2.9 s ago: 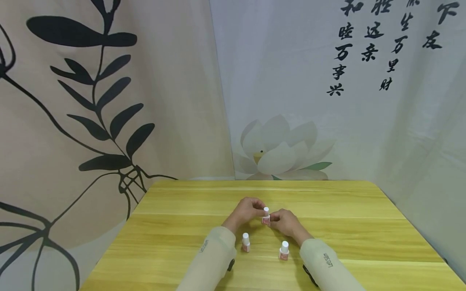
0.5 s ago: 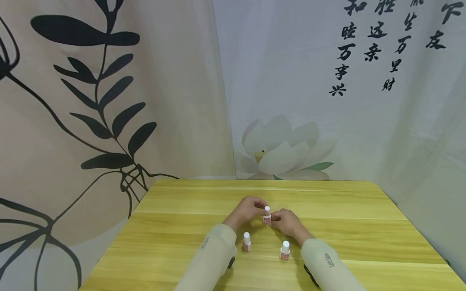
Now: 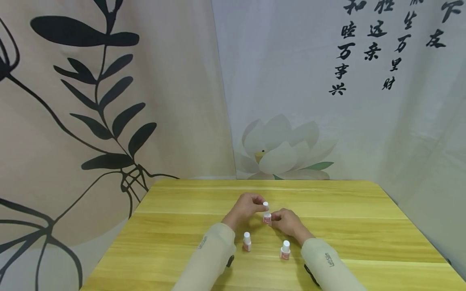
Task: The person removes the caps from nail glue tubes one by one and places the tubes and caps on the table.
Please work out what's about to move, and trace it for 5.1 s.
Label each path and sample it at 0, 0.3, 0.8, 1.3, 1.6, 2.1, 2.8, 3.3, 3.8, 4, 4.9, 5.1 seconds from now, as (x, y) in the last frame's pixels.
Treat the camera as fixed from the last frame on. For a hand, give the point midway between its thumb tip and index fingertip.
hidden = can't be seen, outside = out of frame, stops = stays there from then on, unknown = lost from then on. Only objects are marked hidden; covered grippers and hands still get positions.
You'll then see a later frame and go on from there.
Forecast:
white nail glue cap with brush: (266, 205) (265, 204) (261, 205) (259, 206) (258, 206) (257, 206) (256, 205) stops
left hand: (263, 206) (262, 206) (258, 206) (254, 207) stops

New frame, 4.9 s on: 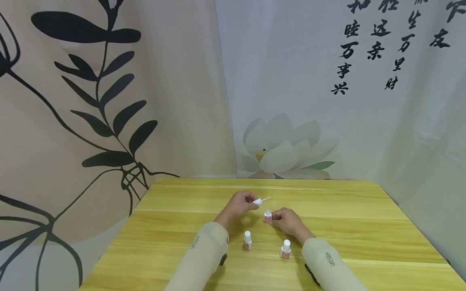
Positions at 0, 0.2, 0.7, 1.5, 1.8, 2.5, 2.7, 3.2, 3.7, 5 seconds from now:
white nail glue cap with brush: (258, 201) (258, 201) (258, 201) (258, 200) (257, 200) (256, 198) (255, 196) (249, 192) (243, 191) (233, 197)
left hand: (254, 204) (254, 204) (254, 203) (254, 203) (254, 203) (253, 201) (252, 199) (246, 196) (240, 195) (230, 200)

